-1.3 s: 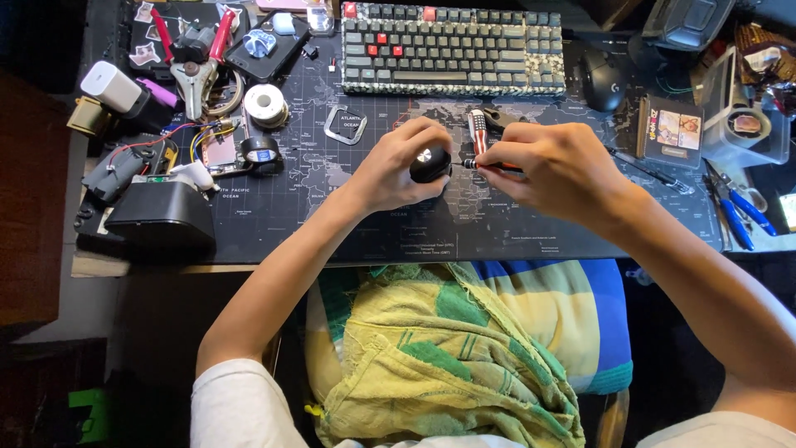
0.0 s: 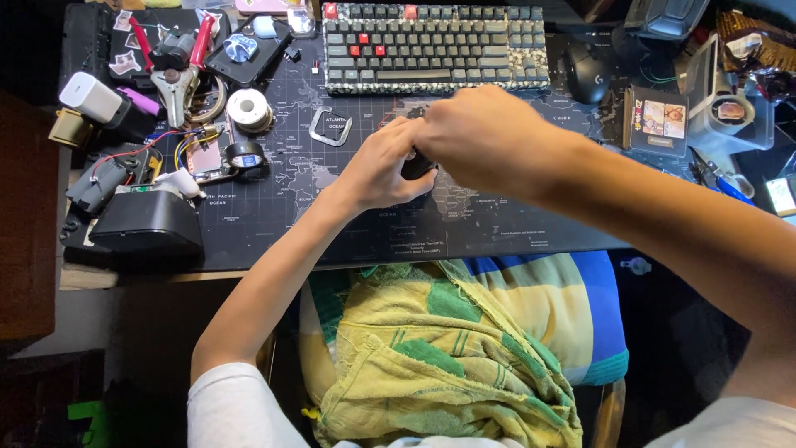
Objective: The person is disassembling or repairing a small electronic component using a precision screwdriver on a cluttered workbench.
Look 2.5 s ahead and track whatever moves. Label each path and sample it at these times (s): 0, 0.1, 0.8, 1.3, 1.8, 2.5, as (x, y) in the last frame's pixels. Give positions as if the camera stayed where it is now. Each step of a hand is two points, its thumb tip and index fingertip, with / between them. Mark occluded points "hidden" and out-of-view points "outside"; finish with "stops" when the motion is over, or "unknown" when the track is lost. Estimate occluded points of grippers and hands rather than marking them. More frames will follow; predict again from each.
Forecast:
orange and black precision screwdriver: hidden hidden (488, 161) (483, 170) (516, 146) (511, 37)
left hand: (436, 172)/(428, 148) (432, 171)/(430, 147) (432, 171)/(438, 149) (432, 173)/(435, 146) (434, 187)/(434, 139) (434, 193)/(432, 140)
right hand: (456, 138)/(459, 155) (466, 141)/(466, 153) (469, 162)/(470, 159) (461, 168)/(464, 161) (503, 148)/(504, 131) (514, 46)/outside

